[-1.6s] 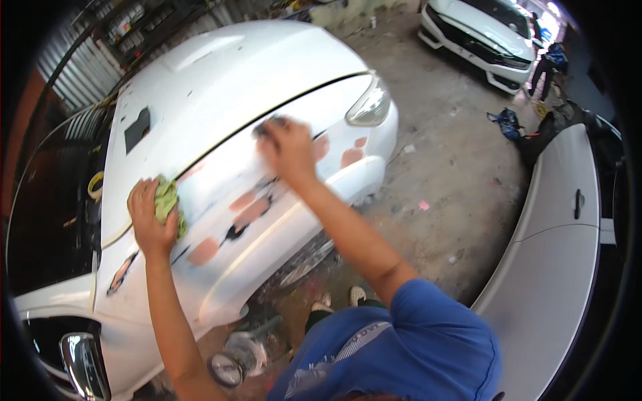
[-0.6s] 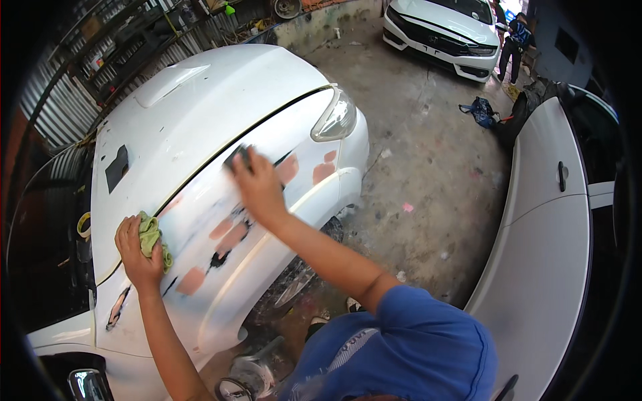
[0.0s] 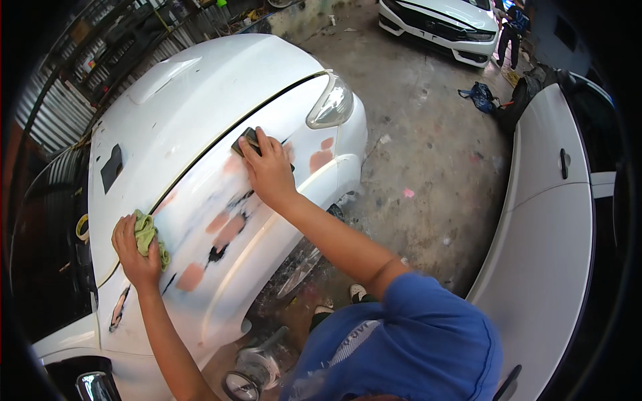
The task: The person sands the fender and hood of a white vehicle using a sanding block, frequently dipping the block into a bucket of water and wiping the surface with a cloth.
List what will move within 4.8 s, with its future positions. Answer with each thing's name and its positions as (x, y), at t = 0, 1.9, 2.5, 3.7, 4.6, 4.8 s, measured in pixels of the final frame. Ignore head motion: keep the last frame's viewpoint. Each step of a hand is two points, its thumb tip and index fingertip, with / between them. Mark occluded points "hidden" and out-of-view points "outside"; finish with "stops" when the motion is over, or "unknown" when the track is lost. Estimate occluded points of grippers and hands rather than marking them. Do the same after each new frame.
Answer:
green cloth: (147, 236) (149, 236) (155, 234) (167, 203) (151, 238) (151, 239)
sanding block wrapped in black sandpaper: (248, 144) (230, 177) (213, 191) (234, 162) (215, 170) (240, 150)
left hand: (150, 238)/(134, 216) (154, 235)/(136, 212) (163, 242)/(146, 217) (173, 204)/(158, 199) (145, 234)/(126, 242) (145, 233)/(126, 242)
right hand: (244, 170)/(236, 150) (236, 193)/(225, 175) (231, 197)/(211, 186) (255, 161)/(235, 173) (235, 154)/(224, 173) (250, 144)/(237, 160)

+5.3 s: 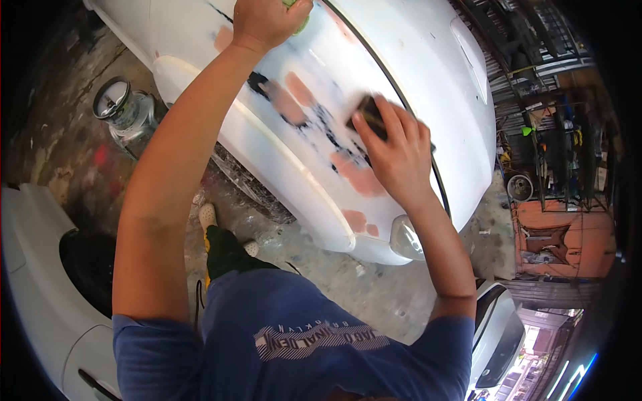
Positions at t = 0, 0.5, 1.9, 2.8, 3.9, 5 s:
green cloth: (297, 14) (289, 6) (339, 45) (188, 57) (99, 140) (115, 112)
sanding block wrapped in black sandpaper: (369, 117) (352, 111) (354, 221) (260, 229) (114, 103) (132, 98)
left hand: outside outside (346, 56)/(352, 43) (186, 69)/(191, 57) (96, 133)/(99, 133) (114, 109)/(117, 107)
right hand: (371, 142)/(360, 120) (349, 146)/(348, 119) (349, 238)/(351, 218) (257, 240)/(258, 224) (117, 103)/(122, 99) (132, 88)/(127, 97)

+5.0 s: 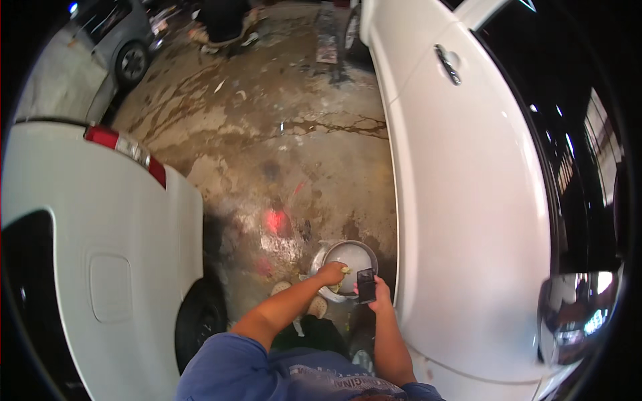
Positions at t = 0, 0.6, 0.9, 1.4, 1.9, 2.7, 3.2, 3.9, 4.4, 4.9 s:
green cloth: (341, 274) (332, 302) (336, 330) outside outside outside outside outside stops
sanding block wrapped in black sandpaper: (366, 285) (365, 312) (373, 351) outside outside outside outside stops
left hand: (343, 274)/(346, 268) (344, 292)/(353, 290) (357, 326)/(358, 330) outside outside outside outside outside outside outside
right hand: (374, 275)/(363, 274) (382, 313)/(371, 304) (390, 359)/(382, 347) outside outside outside outside outside outside outside

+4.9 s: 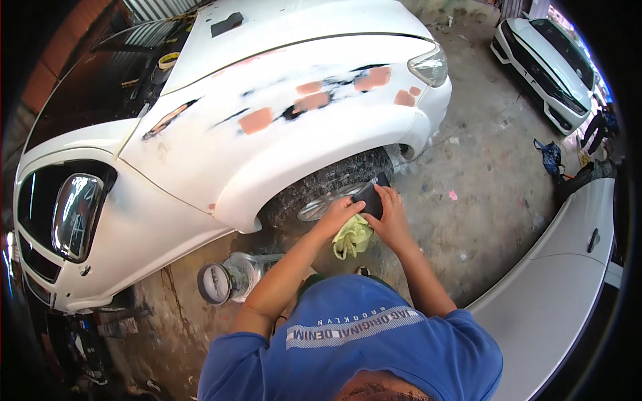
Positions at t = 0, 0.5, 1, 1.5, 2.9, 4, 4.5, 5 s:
green cloth: (352, 237) (363, 223) (364, 184) (253, 57) (243, 77) stops
sanding block wrapped in black sandpaper: (369, 199) (388, 198) (373, 140) (320, 84) (328, 78) (330, 77) (304, 80) (306, 81)
left hand: (364, 203)/(363, 211) (378, 194)/(373, 199) (370, 151)/(366, 163) (269, 64)/(259, 54) (245, 68)/(224, 56) stops
right hand: (367, 215)/(379, 186) (394, 198)/(397, 183) (375, 155)/(376, 119) (330, 95)/(310, 91) (334, 85)/(313, 92) (338, 83)/(317, 88) (317, 90)/(298, 90) (320, 91)/(300, 93)

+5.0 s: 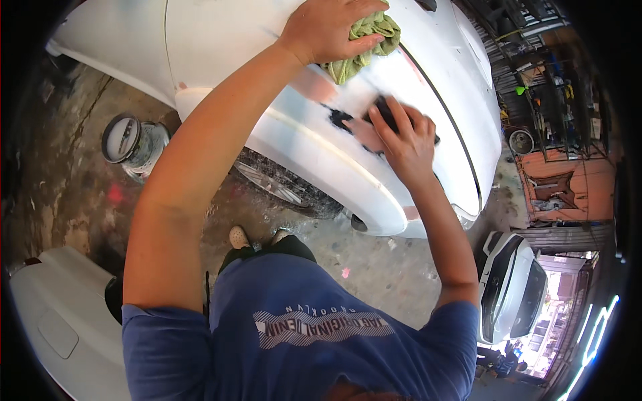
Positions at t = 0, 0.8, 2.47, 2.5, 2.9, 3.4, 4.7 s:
green cloth: (368, 44) (368, 40) (229, 262) (229, 266) (248, 289) (260, 257) (300, 252)
sanding block wrapped in black sandpaper: (391, 116) (396, 134) (404, 120) (409, 122) (401, 128) (382, 107) (400, 124)
left hand: (376, 41)/(383, 6) (373, 41)/(377, 6) (216, 260)/(219, 252) (217, 265)/(221, 257) (237, 284)/(242, 285) (249, 253)/(258, 248) (289, 246)/(296, 243)
right hand: (386, 136)/(375, 116) (391, 148)/(379, 128) (417, 129)/(393, 124) (418, 127)/(394, 122) (411, 133)/(386, 130) (402, 120)/(376, 116) (407, 130)/(387, 122)

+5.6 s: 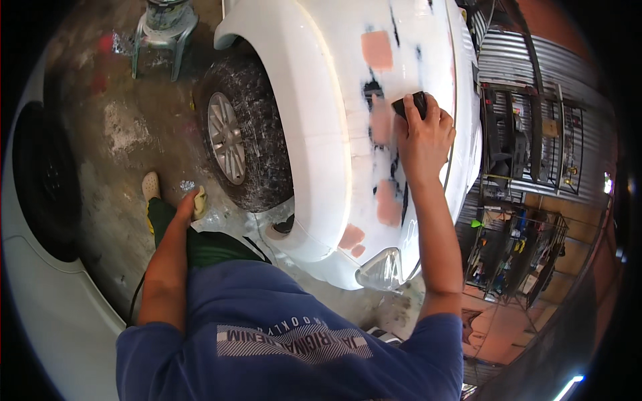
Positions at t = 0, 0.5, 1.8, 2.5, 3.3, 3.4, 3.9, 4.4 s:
green cloth: (200, 204) (172, 159) (170, 174) (171, 176) (181, 177) (183, 179) (198, 183) (288, 162)
sanding block wrapped in black sandpaper: (412, 107) (397, 143) (401, 126) (392, 161) (404, 150) (407, 105) (406, 98) (392, 206)
left hand: (198, 190)/(204, 196) (173, 146)/(180, 155) (171, 154)/(176, 163) (175, 155)/(178, 165) (183, 163)/(188, 173) (184, 163)/(189, 173) (193, 167)/(204, 174) (291, 142)/(304, 135)
right hand: (404, 126)/(403, 103) (386, 149)/(397, 133) (386, 135)/(398, 119) (384, 164)/(385, 142) (400, 165)/(389, 144) (406, 132)/(394, 109) (410, 119)/(397, 95) (388, 214)/(399, 193)

